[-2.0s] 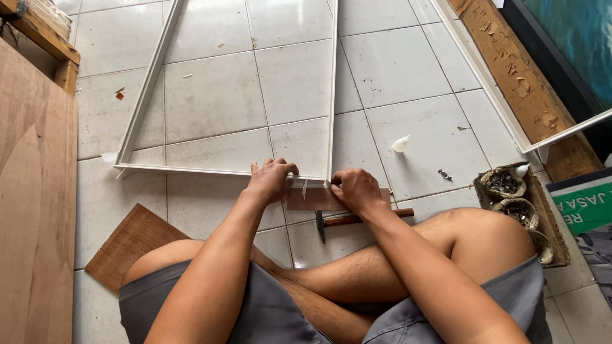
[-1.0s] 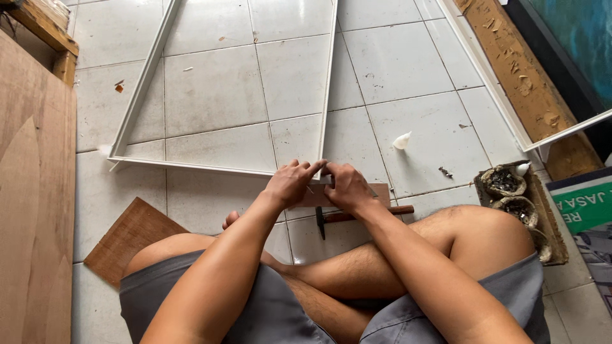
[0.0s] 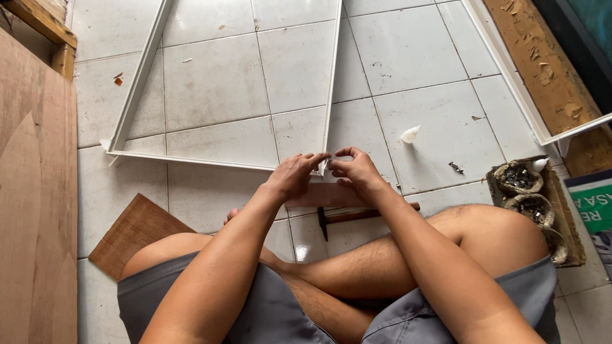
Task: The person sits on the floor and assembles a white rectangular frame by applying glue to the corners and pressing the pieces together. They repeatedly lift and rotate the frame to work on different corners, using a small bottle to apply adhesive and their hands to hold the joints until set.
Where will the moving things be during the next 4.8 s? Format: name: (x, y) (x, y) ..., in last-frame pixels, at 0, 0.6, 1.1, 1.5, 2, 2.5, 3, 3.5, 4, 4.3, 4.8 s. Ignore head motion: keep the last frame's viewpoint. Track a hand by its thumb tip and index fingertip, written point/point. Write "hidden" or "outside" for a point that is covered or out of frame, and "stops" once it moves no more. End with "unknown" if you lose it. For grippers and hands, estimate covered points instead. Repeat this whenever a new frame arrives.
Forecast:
white rectangular frame: (239, 82) (240, 89) (238, 87) (239, 93) (240, 94) (240, 95) (239, 95) (241, 95) (250, 88) stops
left hand: (306, 177)/(328, 156) (304, 183)/(304, 179) (320, 182)/(306, 167) (322, 181)/(308, 166) (316, 180)/(306, 164) (324, 177)/(305, 161) (322, 179)/(305, 162) (326, 178)/(306, 162) (324, 182)/(307, 163) (322, 181)/(308, 162) (315, 183)/(307, 162)
right hand: (326, 166)/(335, 156) (334, 149)/(332, 141) (317, 151)/(330, 170) (319, 149)/(325, 168) (319, 152)/(324, 171) (320, 149)/(326, 170) (327, 157)/(331, 159) (320, 148)/(316, 148) (324, 152)/(317, 153) stops

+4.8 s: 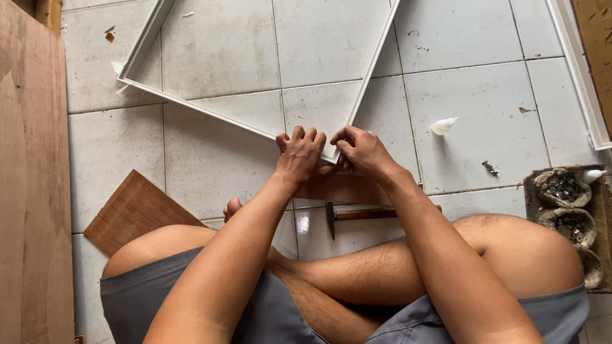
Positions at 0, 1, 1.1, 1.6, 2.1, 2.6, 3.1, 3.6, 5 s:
white rectangular frame: (260, 55) (263, 38) (260, 38) (261, 37) (261, 47) stops
small white glue bottle: (442, 127) (442, 127) (442, 127) (362, 141) (354, 148) (353, 148) stops
left hand: (327, 170)/(319, 147) (340, 168)/(321, 148) stops
right hand: (339, 143)/(332, 143) (472, 135)/(494, 132) (430, 141)/(481, 116) (358, 147)/(352, 136) (355, 154)/(349, 146) stops

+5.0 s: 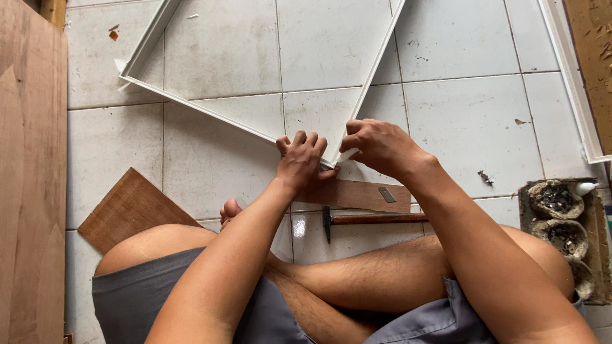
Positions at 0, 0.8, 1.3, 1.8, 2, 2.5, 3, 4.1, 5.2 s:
white rectangular frame: (263, 54) (262, 46) (263, 44) (269, 36) (270, 38) (272, 41) (268, 46) (268, 44) (267, 38)
small white glue bottle: (348, 154) (411, 124) stops
left hand: (335, 172)/(320, 153) (337, 172)/(322, 152) (339, 173)/(321, 152) (322, 166)/(319, 155) (321, 167)/(321, 157) (331, 171)/(322, 156) (331, 172)/(336, 144) (332, 176)/(325, 152) (320, 163)/(319, 155)
right hand: (351, 156)/(344, 153) (402, 130)/(419, 120) (393, 139)/(399, 137) (340, 151)/(332, 149) (339, 149)/(332, 150) (338, 149)/(331, 147) (338, 150)/(332, 149) (349, 146)/(346, 142) (348, 161)/(346, 149)

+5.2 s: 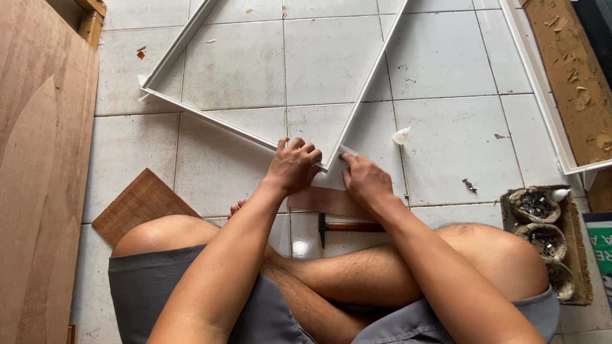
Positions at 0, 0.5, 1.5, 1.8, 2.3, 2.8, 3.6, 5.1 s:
white rectangular frame: (274, 59) (275, 52) (283, 14) (283, 12) outside (299, 34) (319, 27) (287, 34)
small white glue bottle: (401, 137) (401, 137) (401, 137) (401, 137) (401, 137) (403, 137) (448, 129) (427, 145)
left hand: (318, 169)/(317, 161) (312, 168)/(311, 161) (310, 164)/(305, 154) (316, 166)/(310, 155) (274, 148)/(271, 136) (326, 178)/(320, 169) (369, 161)/(365, 152) (294, 161)/(265, 158)
right hand: (344, 167)/(342, 157) (326, 192)/(323, 190) (342, 176)/(343, 182) (342, 177)/(343, 182) (343, 176)/(343, 183) (408, 144)/(426, 139) (444, 127)/(454, 131) (412, 146)/(436, 136)

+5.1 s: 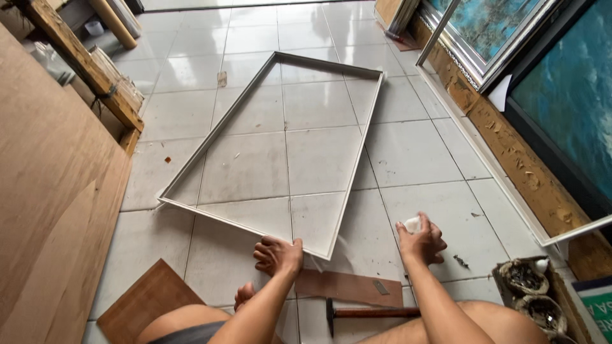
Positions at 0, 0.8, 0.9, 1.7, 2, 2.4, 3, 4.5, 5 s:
white rectangular frame: (289, 143) (275, 141) (278, 147) (297, 147) (283, 156) (296, 154) (293, 152) (294, 147) (295, 129)
small white glue bottle: (413, 225) (432, 220) (435, 221) (465, 227) (464, 224) (469, 227) (466, 224) (410, 132) (394, 171)
left hand: (297, 245)/(270, 243) (204, 205)/(185, 189) (268, 203)/(262, 181) (281, 210)/(302, 208) (241, 202)/(248, 182) (398, 238)/(395, 222) (384, 232)/(383, 216) (355, 247)/(360, 235) (291, 225)/(290, 216)
right hand: (401, 226)/(420, 217) (424, 216)/(425, 218) (427, 216)/(428, 219) (454, 218)/(455, 221) (453, 217)/(455, 218) (458, 218)/(460, 219) (453, 215)/(454, 217) (403, 136)/(410, 143) (385, 183)/(393, 185)

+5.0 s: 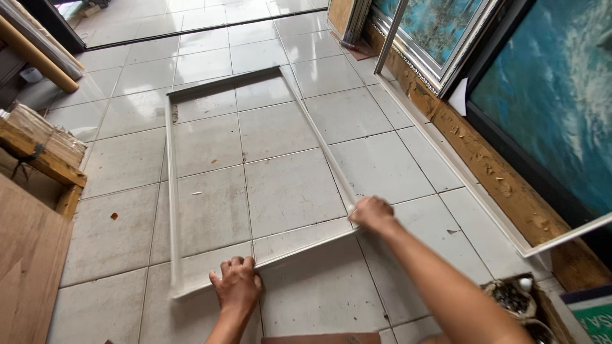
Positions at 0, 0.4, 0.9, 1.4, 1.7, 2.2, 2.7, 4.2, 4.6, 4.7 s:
white rectangular frame: (249, 167) (217, 193) (215, 200) (215, 201) (216, 204) (206, 210) outside stops
small white glue bottle: (358, 203) (291, 302) (340, 304) (324, 310) (338, 287) (341, 305) stops
flat reddish-brown strip: (321, 339) (321, 339) outside outside stops
left hand: (254, 278)/(253, 266) (277, 314)/(272, 299) outside/(292, 339) (305, 327)/(298, 298) (306, 319)/(299, 295) (307, 323)/(298, 296) (148, 313)/(138, 259) outside outside/(101, 309) outside/(126, 271)
right hand: (353, 213)/(362, 212) (290, 288)/(305, 302) (334, 288)/(335, 285) (324, 299)/(332, 290) (339, 285)/(348, 277) (299, 295)/(298, 284) (445, 244)/(424, 202) outside outside/(520, 273) (452, 279)/(412, 234)

